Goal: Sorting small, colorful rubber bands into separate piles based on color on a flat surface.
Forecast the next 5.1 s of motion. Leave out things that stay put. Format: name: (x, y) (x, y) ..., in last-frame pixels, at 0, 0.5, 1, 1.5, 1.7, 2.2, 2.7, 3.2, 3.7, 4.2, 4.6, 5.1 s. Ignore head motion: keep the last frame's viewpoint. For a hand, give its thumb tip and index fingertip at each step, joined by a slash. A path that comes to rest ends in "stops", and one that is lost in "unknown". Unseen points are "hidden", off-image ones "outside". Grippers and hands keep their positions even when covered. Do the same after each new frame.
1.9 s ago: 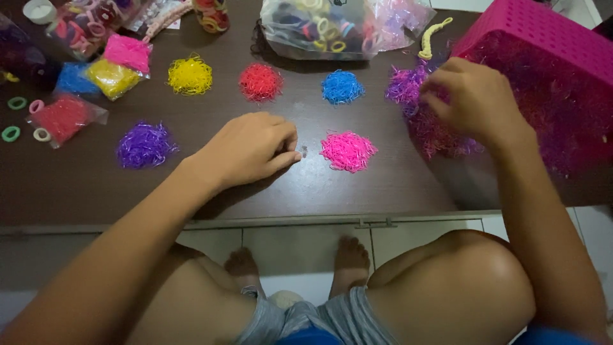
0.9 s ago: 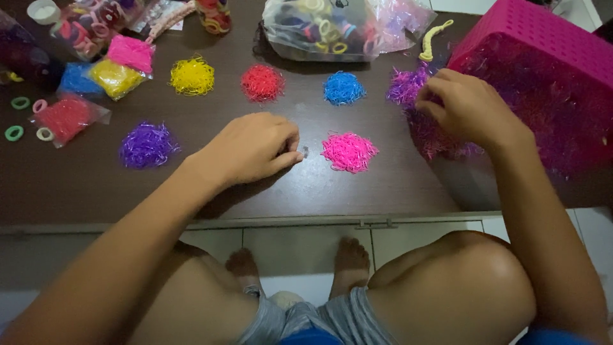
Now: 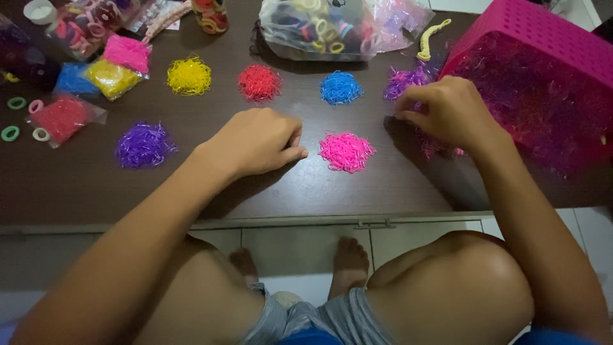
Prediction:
small blue rubber band: hidden hidden hidden hidden (402, 125) (410, 122) (408, 122) (407, 122) (406, 123) (390, 113) (347, 78) hidden
right hand: (408, 116)/(406, 108) (410, 110)/(407, 108) (412, 114)/(406, 109) (418, 126)/(410, 118) (416, 128)/(405, 117) (426, 127)/(407, 111) (410, 130)/(406, 117) (413, 129)/(400, 116) (429, 132)/(403, 111) (402, 114)/(395, 108) (357, 83)/(352, 75) (385, 130)/(377, 121)

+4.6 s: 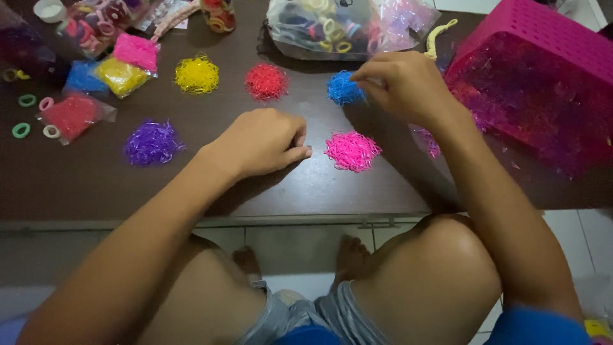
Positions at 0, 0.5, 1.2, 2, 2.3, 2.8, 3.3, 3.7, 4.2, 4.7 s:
left hand: (305, 153)/(290, 145) (300, 150)/(288, 149) (296, 149)/(288, 147) (294, 155)/(288, 147) (293, 155)/(288, 148) (294, 156)/(289, 149) (294, 155)/(287, 144) (294, 156)/(285, 146) (311, 159)/(314, 141) (340, 174)/(329, 129)
right hand: (362, 86)/(358, 77) (389, 132)/(382, 123) (405, 117)/(409, 109) (415, 115)/(416, 107) (403, 119)/(406, 110) (377, 130)/(373, 125) (415, 143)/(405, 127) (422, 117)/(415, 109) (430, 110)/(421, 101) (405, 120)/(407, 110)

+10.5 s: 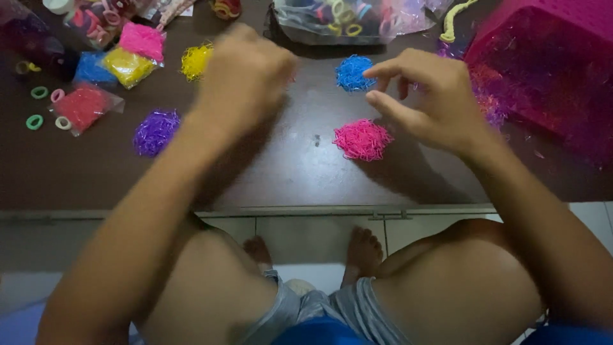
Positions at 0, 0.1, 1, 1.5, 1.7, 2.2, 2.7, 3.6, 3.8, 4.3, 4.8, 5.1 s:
small red rubber band: hidden hidden hidden hidden hidden hidden hidden hidden (402, 103) (363, 127) (356, 118) hidden
left hand: (282, 72)/(282, 67) (243, 52)/(240, 51) (282, 108)/(276, 104) (288, 136)/(273, 133) (289, 137)/(275, 131) (288, 136)/(275, 130) (287, 136)/(275, 132) (290, 137)/(278, 131) (309, 134)/(302, 118) (356, 137)/(355, 125) (351, 118)/(343, 115) (264, 48)/(263, 45)
right hand: (373, 98)/(368, 76) (379, 95)/(374, 76) (461, 94)/(442, 85) (470, 125)/(451, 113) (477, 113)/(466, 106) (451, 104)/(438, 95) (442, 110)/(445, 105) (427, 101)/(431, 91) (412, 104)/(406, 96) (369, 118)/(377, 113) (364, 123)/(366, 114) (408, 94)/(404, 69)

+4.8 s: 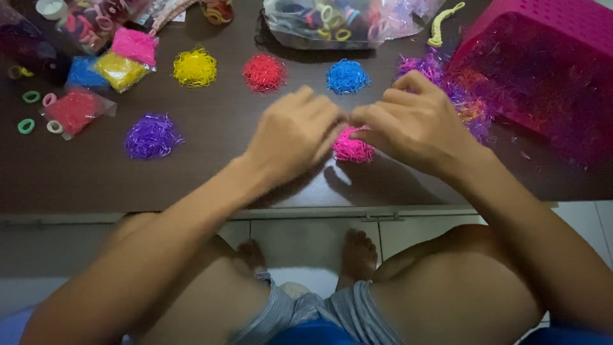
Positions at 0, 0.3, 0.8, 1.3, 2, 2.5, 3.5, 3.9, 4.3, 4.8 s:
left hand: (342, 122)/(334, 119) (255, 55)/(254, 52) (271, 80)/(263, 69) (291, 139)/(277, 130) stops
right hand: (354, 126)/(357, 118) (398, 97)/(393, 73) (432, 82)/(426, 72) (436, 93)/(428, 83) (509, 129)/(512, 120) (500, 147)/(502, 135) (461, 106)/(460, 95) (421, 105)/(421, 97) (426, 100)/(422, 94) (410, 100)/(403, 92)

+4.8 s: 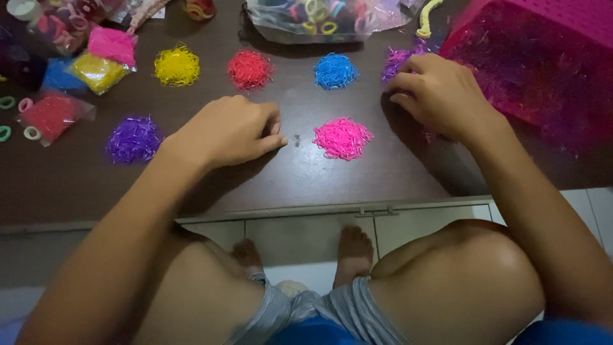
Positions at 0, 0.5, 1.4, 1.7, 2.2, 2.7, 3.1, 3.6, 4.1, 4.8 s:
right hand: (400, 97)/(392, 89) (400, 92)/(401, 84) (381, 91)/(368, 88) (371, 99)/(353, 97) (345, 106)/(329, 102) (327, 105)/(318, 97) (407, 90)/(390, 82) (401, 99)/(407, 92) (456, 72)/(450, 66) (425, 89)/(426, 83)

